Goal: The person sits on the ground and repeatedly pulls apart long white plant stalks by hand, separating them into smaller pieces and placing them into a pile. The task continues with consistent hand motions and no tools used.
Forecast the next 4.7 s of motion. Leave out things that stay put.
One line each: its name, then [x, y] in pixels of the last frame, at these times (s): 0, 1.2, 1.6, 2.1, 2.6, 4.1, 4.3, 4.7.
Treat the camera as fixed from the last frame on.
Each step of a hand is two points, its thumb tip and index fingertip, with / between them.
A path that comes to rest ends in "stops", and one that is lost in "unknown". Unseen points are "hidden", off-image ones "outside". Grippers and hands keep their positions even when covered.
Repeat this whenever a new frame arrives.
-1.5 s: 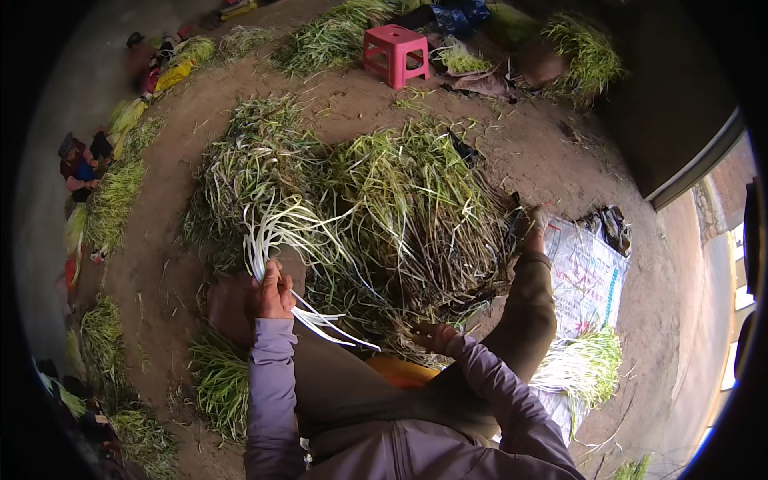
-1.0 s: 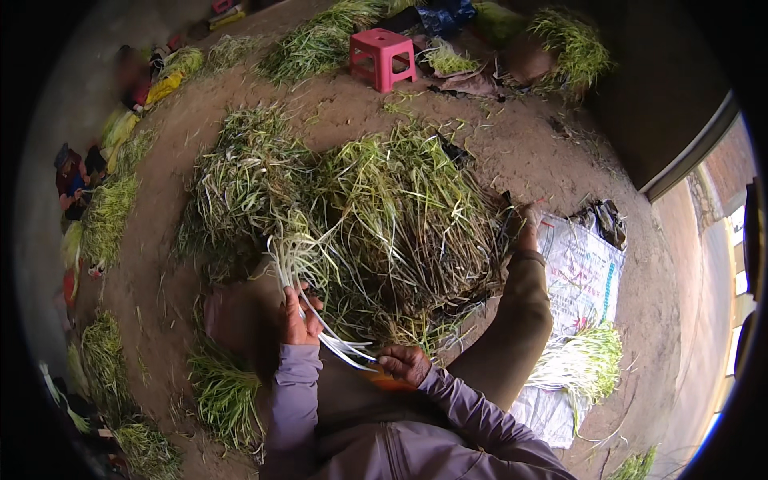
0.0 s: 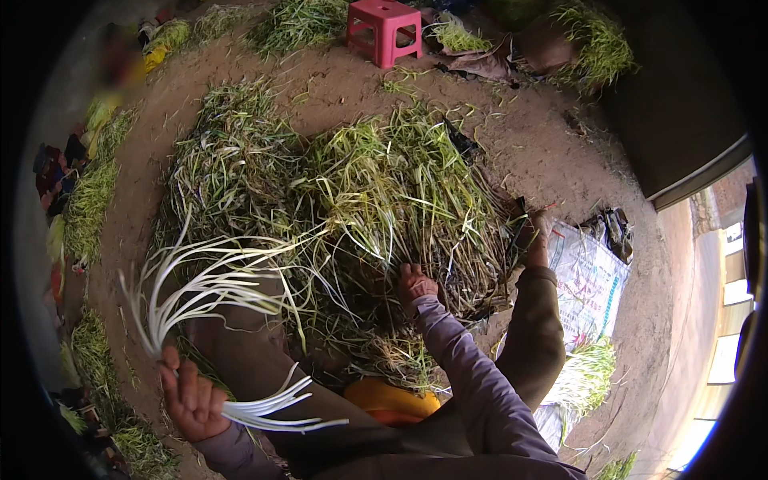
bunch of peeled white stalks: [162, 348] [185, 421] [130, 358] [289, 355] [297, 351] [317, 331] stops
single long plant stalk: hidden hidden hidden [400, 251] [392, 269] [363, 349] stops
left hand: [156, 368]/[169, 366] [180, 443]/[188, 434] [137, 375]/[146, 370] [291, 352]/[306, 356] [303, 354]/[312, 357] [346, 338]/[338, 332] [353, 342]/[341, 333] [350, 347]/[338, 338]
right hand: [403, 281]/[405, 274] [400, 212]/[395, 193] [416, 243]/[420, 238] [406, 270]/[413, 267] [395, 286]/[396, 282] [372, 370]/[372, 354] [364, 368]/[367, 354] [370, 351]/[370, 350]

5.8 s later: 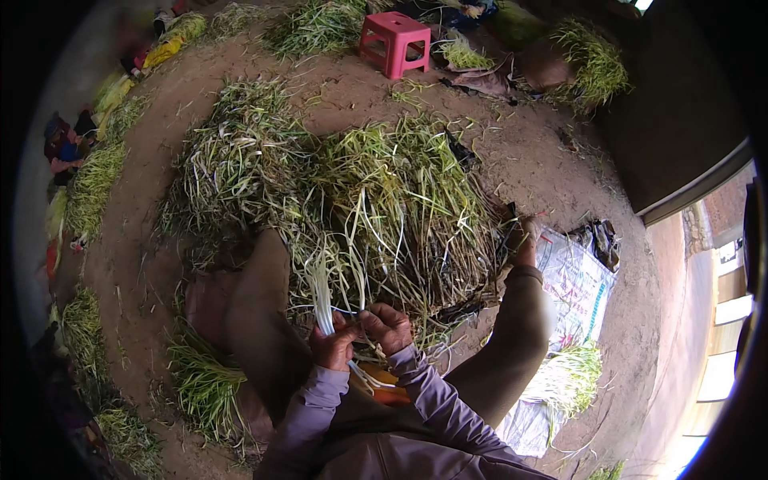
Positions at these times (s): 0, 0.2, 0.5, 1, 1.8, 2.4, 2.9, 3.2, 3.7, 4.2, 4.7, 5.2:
bunch of peeled white stalks: [324, 314] [325, 322] [315, 324] [317, 316] [323, 312] [336, 311] [310, 298] [266, 278] [267, 289] [183, 283] [253, 297] [286, 310]
single long plant stalk: [362, 300] [398, 294] [465, 290] [446, 279] [342, 333] [352, 338] [326, 323] [297, 311] [293, 316] hidden hidden hidden
single long plant stalk: hidden hidden hidden hidden hidden hidden hidden hidden hidden hidden [385, 277] [401, 313]
left hand: [356, 329]/[341, 325] [355, 331]/[340, 326] [341, 332]/[327, 325] [336, 321]/[335, 320] [330, 311]/[339, 315] [343, 317]/[352, 323] [322, 302]/[328, 310] [278, 275]/[284, 282] [272, 284]/[284, 292] [176, 297]/[191, 307] [250, 296]/[264, 299] [295, 307]/[302, 306]
right hand: [366, 314]/[363, 315] [399, 308]/[394, 315] [469, 307]/[464, 309] [449, 293]/[442, 298] [370, 361]/[364, 364] [381, 366]/[375, 372] [383, 375]/[379, 368] [408, 381]/[404, 376] [406, 358]/[404, 353] [395, 288]/[399, 283] [390, 294]/[396, 287] [410, 337]/[409, 335]

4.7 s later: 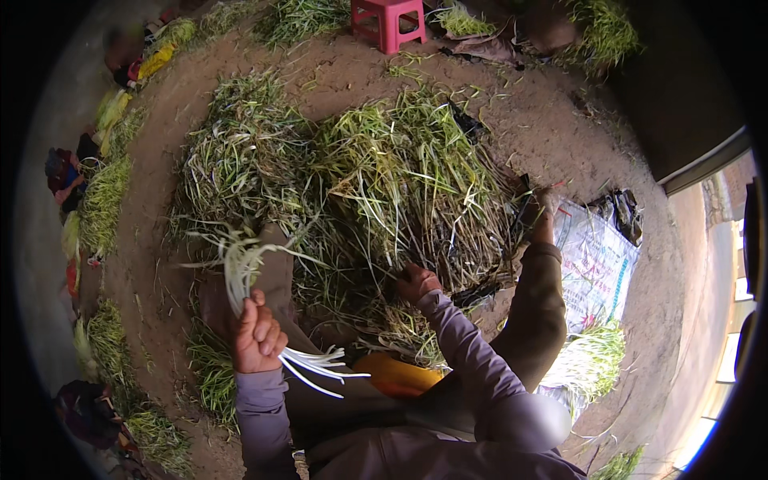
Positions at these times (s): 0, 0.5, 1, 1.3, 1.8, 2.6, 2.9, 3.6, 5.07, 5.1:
bunch of peeled white stalks: [242, 302] [280, 312] [308, 316] [327, 320] [332, 320] [322, 311] [335, 318] [343, 318] stops
single long plant stalk: [391, 264] [401, 308] [370, 329] [363, 323] [365, 320] [346, 306] [359, 309] stops
left hand: [239, 302]/[254, 303] [287, 309]/[296, 306] [334, 319]/[328, 311] [357, 331]/[345, 322] [363, 332]/[351, 318] [345, 319]/[337, 303] [357, 329]/[351, 316] [362, 330]/[362, 319] [366, 326]/[366, 319] [366, 325]/[366, 319]
right hand: [398, 282]/[404, 274] [411, 334]/[410, 331] [382, 373]/[384, 363] [374, 368]/[376, 357] [376, 328]/[371, 324] [426, 352]/[437, 350] [373, 305]/[374, 300] [406, 320]/[407, 307] [376, 345]/[375, 344] [375, 345]/[375, 344]

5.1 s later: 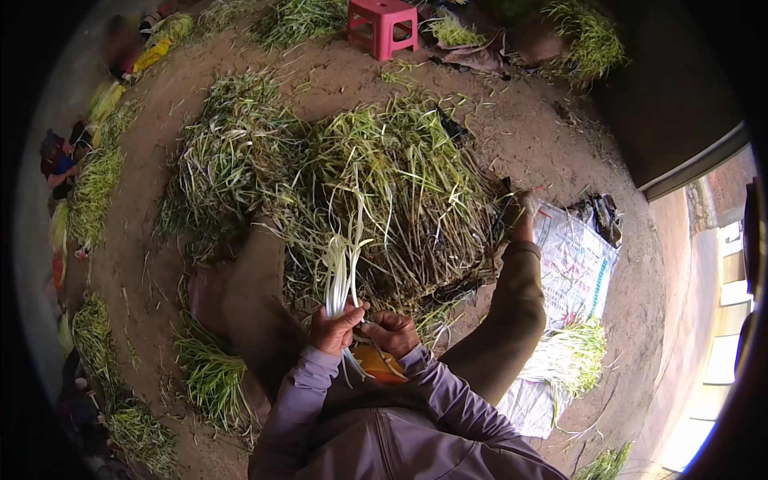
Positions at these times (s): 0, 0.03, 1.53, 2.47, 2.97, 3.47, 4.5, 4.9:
bunch of peeled white stalks: [337, 300] [337, 300] [325, 288] [280, 275] [295, 278] [293, 283] [316, 287] [339, 298]
single long plant stalk: [355, 298] [355, 298] [342, 308] [304, 304] [318, 310] [318, 316] hidden hidden
single long plant stalk: hidden hidden hidden hidden hidden hidden [392, 278] [366, 316]
left hand: [358, 310]/[357, 304] [358, 309]/[357, 305] [333, 290]/[344, 294] [290, 275]/[298, 279] [305, 278]/[312, 283] [298, 281]/[308, 290] [331, 293]/[334, 303] [359, 303]/[357, 305]
right hand: [366, 329]/[365, 329] [366, 329]/[365, 329] [369, 357]/[370, 366] [394, 347]/[391, 337] [380, 366]/[374, 369] [408, 344]/[405, 336] [397, 289]/[396, 291] [373, 345]/[375, 343]

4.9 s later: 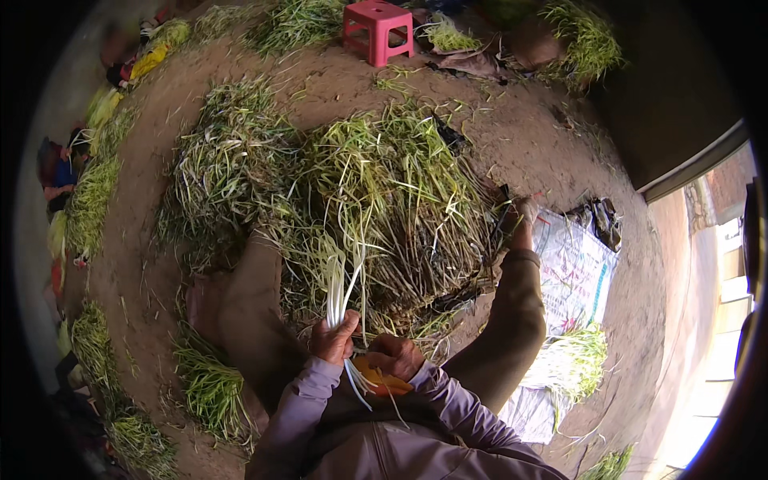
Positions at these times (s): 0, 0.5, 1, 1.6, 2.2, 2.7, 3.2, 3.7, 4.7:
bunch of peeled white stalks: [336, 312] [338, 319] [332, 314] [299, 299] [273, 293] [302, 297] [327, 314] [322, 313] [309, 314]
single long plant stalk: [364, 330] [358, 341] [359, 319] [331, 315] [303, 314] [329, 324] [345, 332] [346, 344] [340, 354]
left hand: [356, 318]/[354, 319] [361, 331]/[358, 329] [355, 323]/[354, 322] [322, 299]/[321, 301] [290, 292]/[293, 294] [318, 298]/[322, 297] [344, 320]/[346, 321] [337, 317]/[343, 320] [322, 318]/[329, 325]
right hand: [370, 359]/[373, 356] [361, 377]/[360, 364] [368, 322]/[365, 324] [387, 369]/[381, 362] [421, 369]/[422, 364] [340, 355]/[340, 349] [349, 353]/[345, 347] [370, 349]/[366, 355] [398, 316]/[393, 307]

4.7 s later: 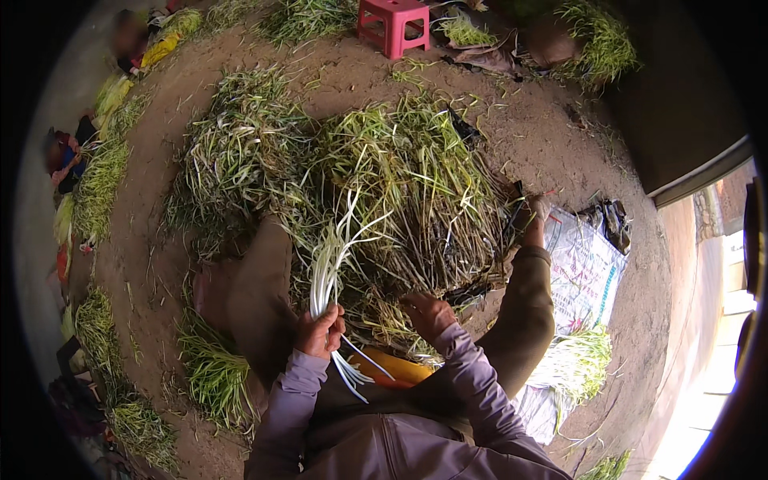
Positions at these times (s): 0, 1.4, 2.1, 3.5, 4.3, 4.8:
bunch of peeled white stalks: [320, 302] [176, 291] [293, 292] [324, 283] [315, 275] [293, 281]
single long plant stalk: hidden hidden [412, 238] [364, 309] [349, 277] [334, 284]
left hand: [333, 307]/[340, 314] [175, 308]/[186, 307] [301, 288]/[312, 295] [349, 286]/[342, 285] [347, 278]/[334, 271] [325, 280]/[311, 274]
right hand: [410, 308]/[405, 299] [415, 244]/[417, 242] [409, 251]/[408, 252] [381, 341]/[381, 331] [355, 295]/[361, 284] [404, 326]/[405, 325]

